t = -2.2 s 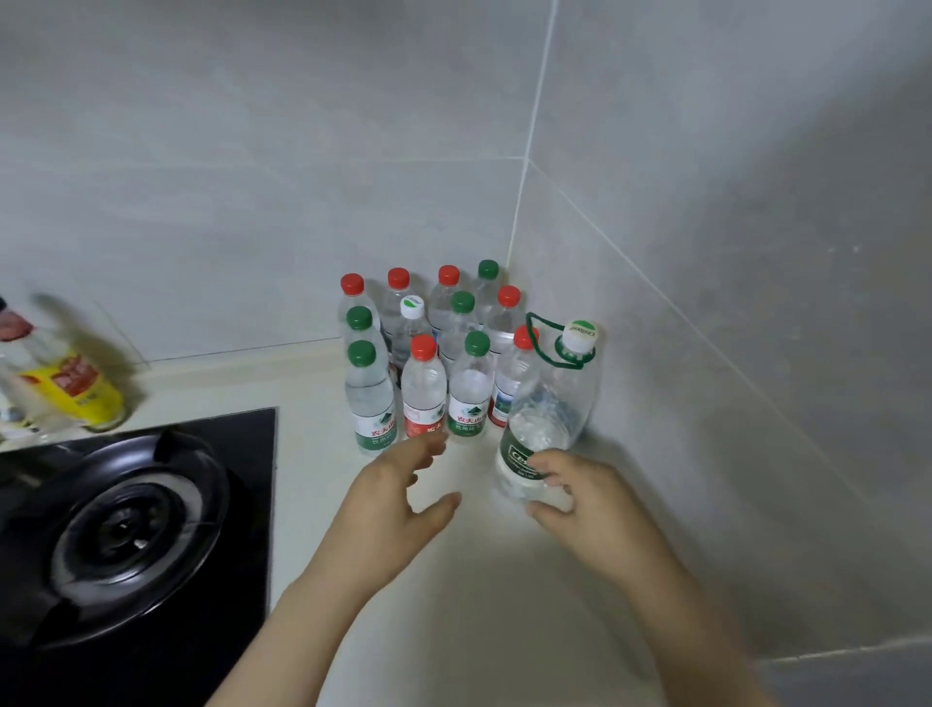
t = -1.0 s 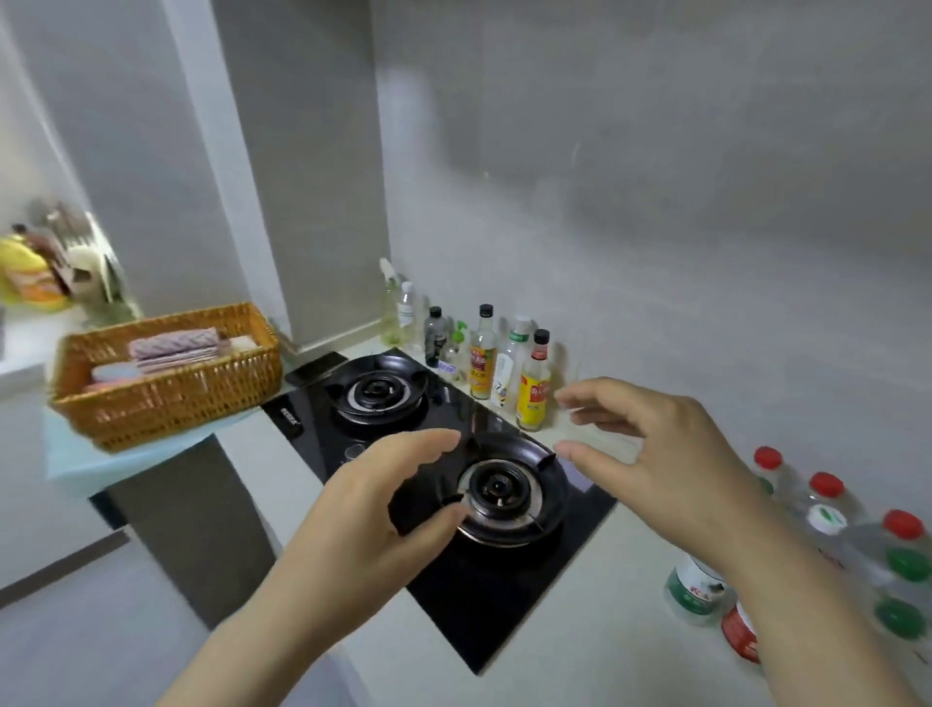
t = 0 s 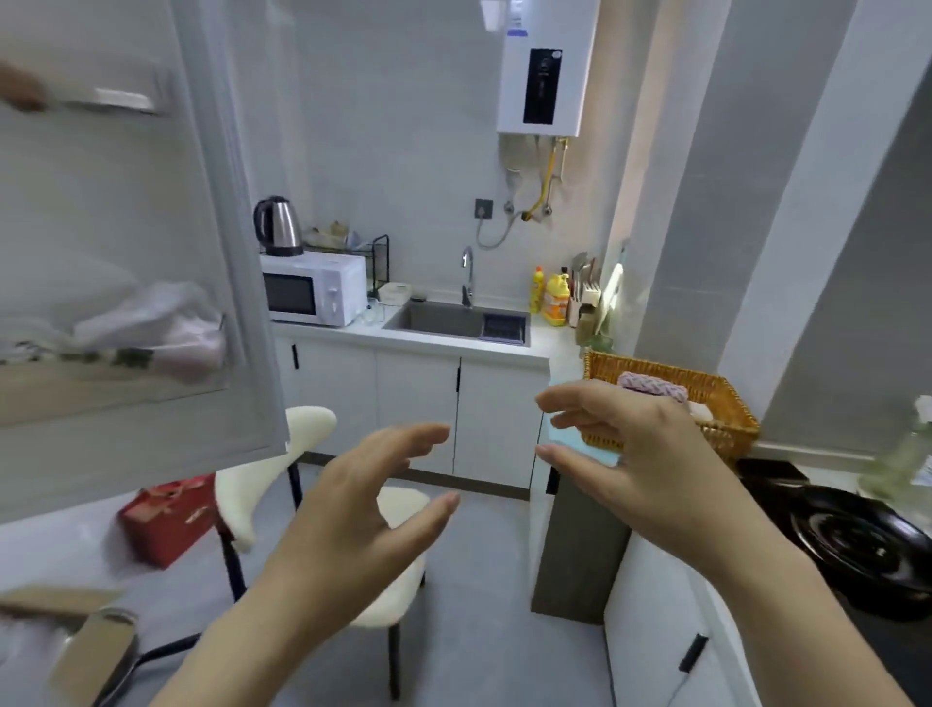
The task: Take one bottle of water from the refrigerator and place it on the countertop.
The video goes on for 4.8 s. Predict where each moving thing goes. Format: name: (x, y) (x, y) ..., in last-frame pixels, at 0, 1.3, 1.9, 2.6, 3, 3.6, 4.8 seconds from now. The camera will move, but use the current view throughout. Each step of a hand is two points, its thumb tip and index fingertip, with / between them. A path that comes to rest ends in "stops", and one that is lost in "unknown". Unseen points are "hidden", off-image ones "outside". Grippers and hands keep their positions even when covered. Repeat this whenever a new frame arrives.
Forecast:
left hand: (461, 502)/(461, 434) outside outside outside outside outside outside
right hand: (531, 452)/(528, 394) outside outside outside outside outside outside

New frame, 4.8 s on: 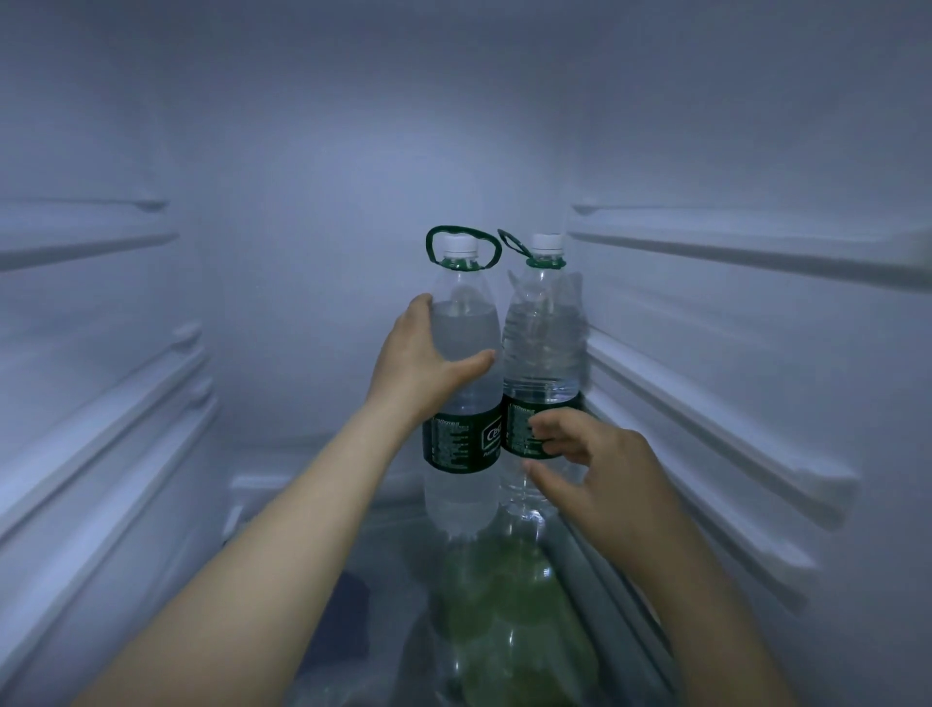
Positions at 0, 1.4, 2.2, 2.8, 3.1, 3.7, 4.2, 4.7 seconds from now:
large water bottle with green label and handle: (463, 391) (397, 413) (424, 433) (488, 472) (572, 562) outside hidden hidden
left hand: (494, 349)/(434, 290) (411, 412)/(349, 353) (456, 459)/(372, 365) (569, 546)/(437, 381) outside/(533, 490) unknown
right hand: (520, 464)/(520, 416) (406, 513)/(435, 431) (423, 541)/(449, 455) (487, 686)/(522, 534) outside/(600, 659) unknown

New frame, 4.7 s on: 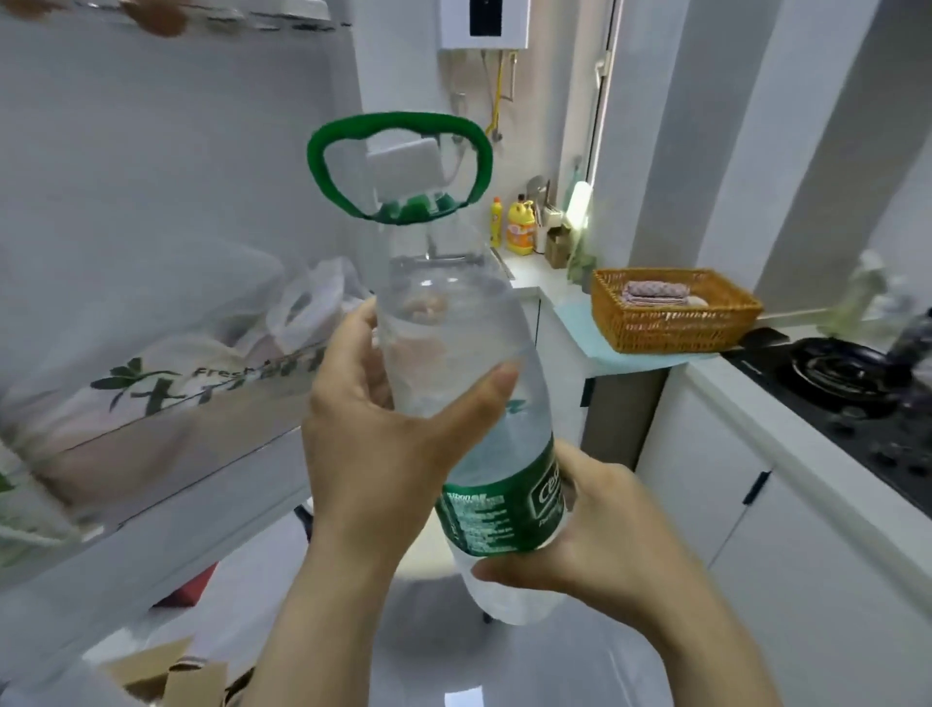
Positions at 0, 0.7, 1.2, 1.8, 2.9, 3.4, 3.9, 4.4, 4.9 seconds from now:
large water bottle with green label and handle: (469, 396) (717, 354) outside outside outside outside outside outside outside
left hand: (523, 379)/(445, 298) (774, 387)/(737, 311) outside outside outside outside outside outside outside
right hand: (483, 575)/(510, 484) (663, 524)/(732, 481) outside outside outside outside outside outside outside

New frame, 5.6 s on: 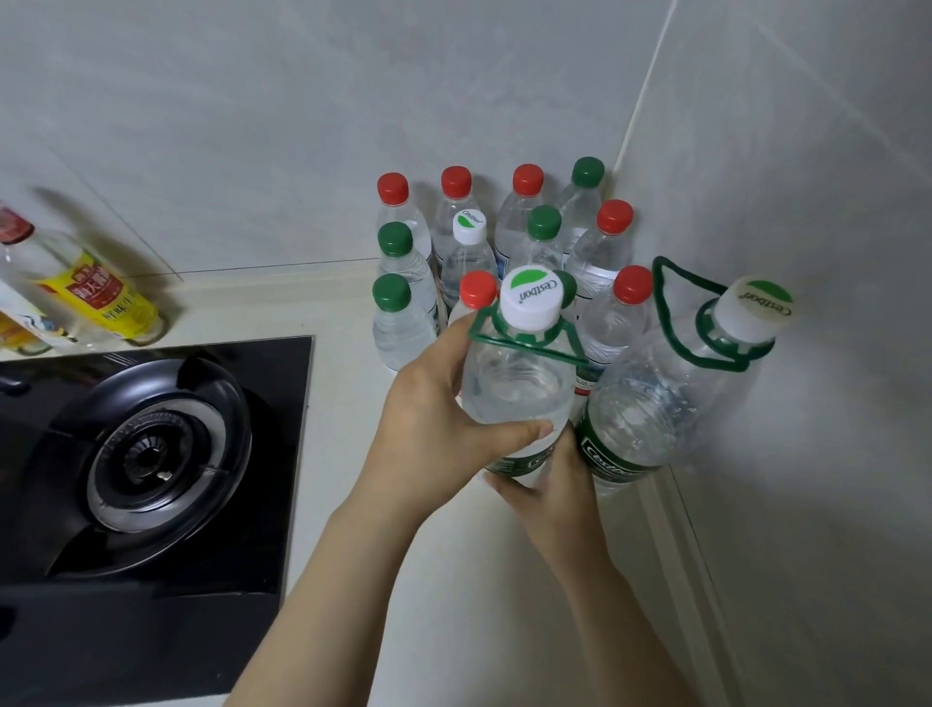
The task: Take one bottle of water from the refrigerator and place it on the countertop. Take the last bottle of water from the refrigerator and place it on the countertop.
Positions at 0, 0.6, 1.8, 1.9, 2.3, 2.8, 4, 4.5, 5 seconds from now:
large water bottle with green label and handle: (518, 388) (523, 404) outside outside hidden hidden hidden hidden hidden
left hand: (545, 429)/(516, 326) (560, 442)/(517, 332) outside outside outside unknown
right hand: (481, 467)/(541, 392) (500, 483)/(546, 434) (55, 700)/outside outside outside unknown

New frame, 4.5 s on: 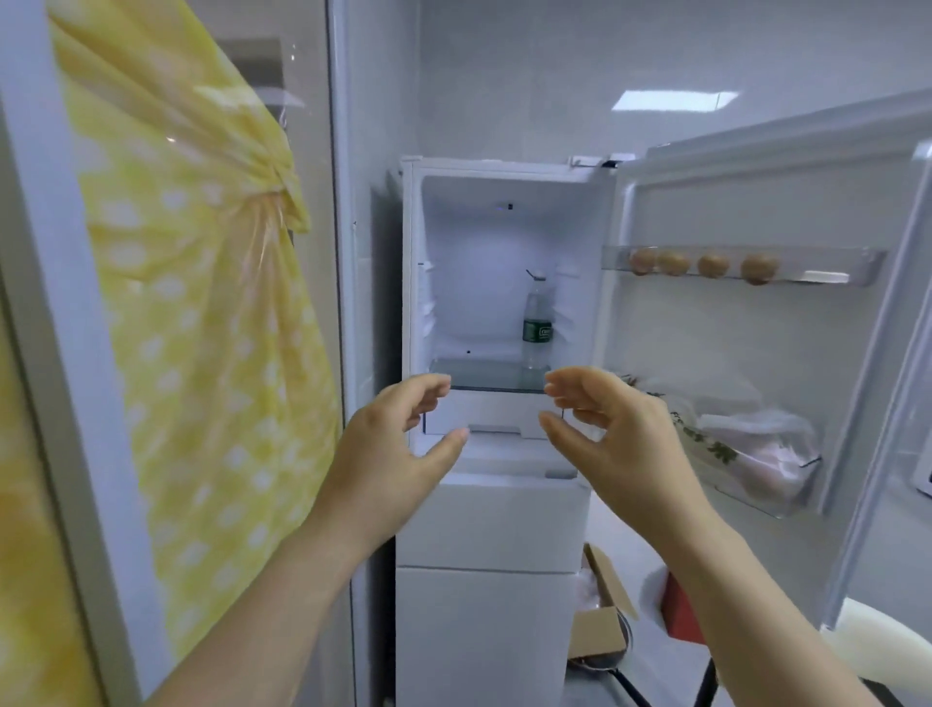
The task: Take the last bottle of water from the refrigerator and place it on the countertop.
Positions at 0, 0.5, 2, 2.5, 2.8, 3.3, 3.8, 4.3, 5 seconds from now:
left hand: (464, 429)/(456, 378) (456, 353)/(451, 308) (476, 298)/(475, 279) (498, 294)/(496, 279) (501, 294)/(499, 280) (514, 291)/(511, 280) (538, 292)/(529, 282) (542, 293)/(538, 289) (532, 292)/(528, 288)
right hand: (541, 414)/(543, 379) (532, 329)/(537, 298) (510, 290)/(512, 277) (526, 286)/(528, 276) (528, 296)/(532, 286) (535, 303)/(541, 294) (535, 310)/(537, 300) (537, 317)/(540, 305) (514, 343)/(540, 324)

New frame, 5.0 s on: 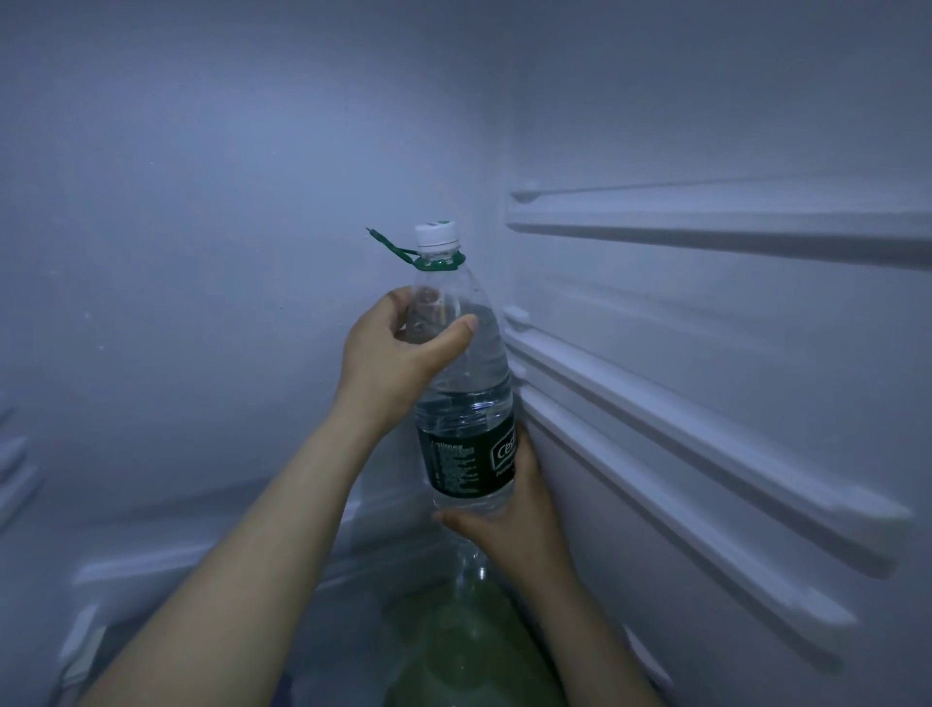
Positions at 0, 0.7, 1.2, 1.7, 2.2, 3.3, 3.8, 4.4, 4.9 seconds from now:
large water bottle with green label and handle: (462, 401) (472, 401) (512, 454) (578, 645) outside hidden hidden hidden hidden
left hand: (470, 317)/(451, 299) (510, 366)/(455, 296) (627, 412)/(499, 295) unknown
right hand: (423, 522)/(494, 413) (436, 509)/(503, 423) (485, 644)/(551, 500) outside unknown

